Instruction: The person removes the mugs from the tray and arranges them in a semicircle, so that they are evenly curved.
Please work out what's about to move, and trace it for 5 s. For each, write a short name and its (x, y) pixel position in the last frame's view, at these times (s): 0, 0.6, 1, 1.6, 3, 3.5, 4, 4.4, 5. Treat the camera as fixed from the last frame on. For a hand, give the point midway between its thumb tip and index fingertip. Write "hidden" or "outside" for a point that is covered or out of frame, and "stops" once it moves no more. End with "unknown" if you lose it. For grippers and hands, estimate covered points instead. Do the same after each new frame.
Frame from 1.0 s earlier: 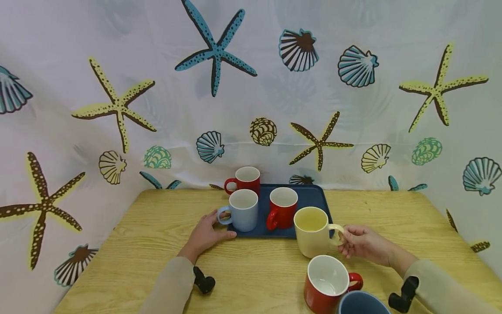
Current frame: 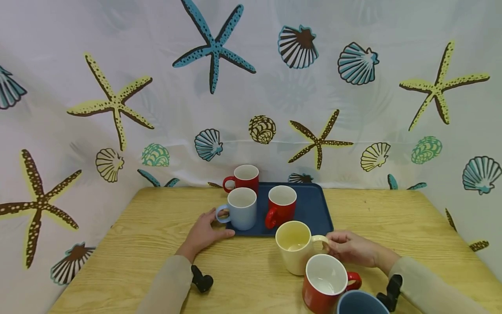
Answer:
right hand: (306, 238) (309, 240) (307, 240) (305, 242) (311, 214) (307, 214) (301, 218) stops

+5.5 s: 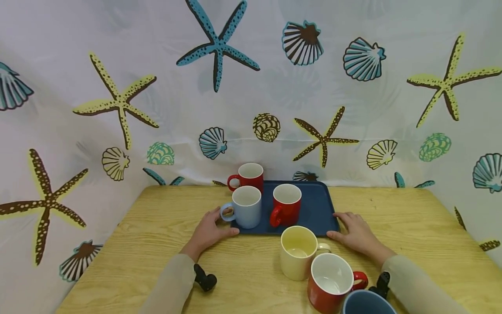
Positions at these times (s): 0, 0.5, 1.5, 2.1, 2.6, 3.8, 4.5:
light blue mug: (248, 208) (248, 208) (247, 207) (247, 207) (247, 207) (244, 208) (241, 215)
left hand: (224, 211) (222, 207) (219, 199) (217, 202) (217, 203) (217, 209) (212, 218)

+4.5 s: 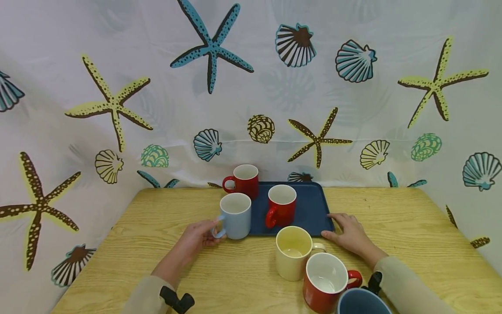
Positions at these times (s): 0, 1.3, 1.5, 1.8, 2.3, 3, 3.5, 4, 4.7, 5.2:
light blue mug: (236, 216) (244, 237) (247, 241) (253, 243) (257, 248) stops
left hand: (208, 219) (211, 241) (214, 243) (217, 245) (221, 250) (223, 253) (224, 253) (224, 252) (227, 237) (230, 221)

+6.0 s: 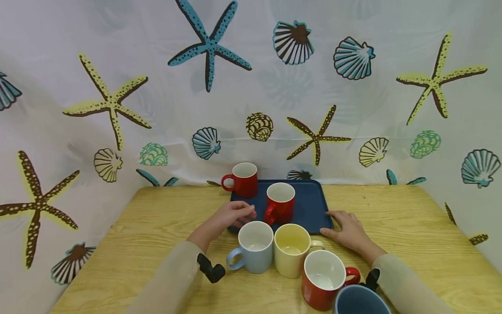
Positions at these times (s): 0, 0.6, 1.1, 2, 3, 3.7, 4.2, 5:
red mug with white interior: (280, 203) (280, 203) (280, 204) (277, 204) (260, 200) (251, 202) (243, 203) (230, 212)
left hand: (242, 204) (249, 203) (258, 205) (251, 203) (233, 199) (225, 201) (216, 203) (203, 214)

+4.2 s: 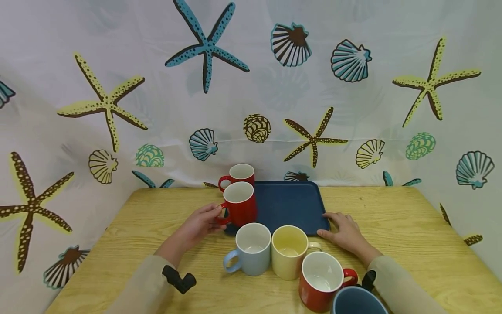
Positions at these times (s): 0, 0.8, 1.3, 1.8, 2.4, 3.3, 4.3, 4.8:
red mug with white interior: (241, 204) (227, 214) (222, 224) (215, 233) (204, 250) (211, 285) (235, 282) (235, 281)
left hand: (213, 205) (200, 216) (195, 224) (188, 233) (175, 249) (173, 280) (200, 271) (201, 268)

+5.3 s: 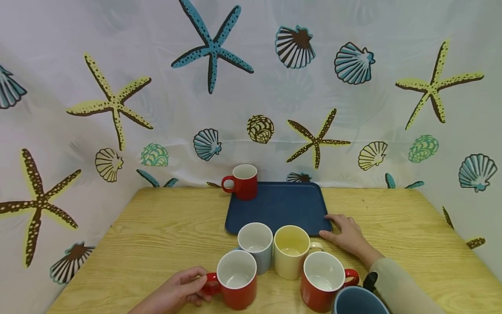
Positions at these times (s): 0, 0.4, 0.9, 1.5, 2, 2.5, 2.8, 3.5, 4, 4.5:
left hand: (203, 263) (203, 257) (199, 248) (198, 234) (199, 212) (204, 193) (207, 186) (211, 179) (216, 177) (218, 178)

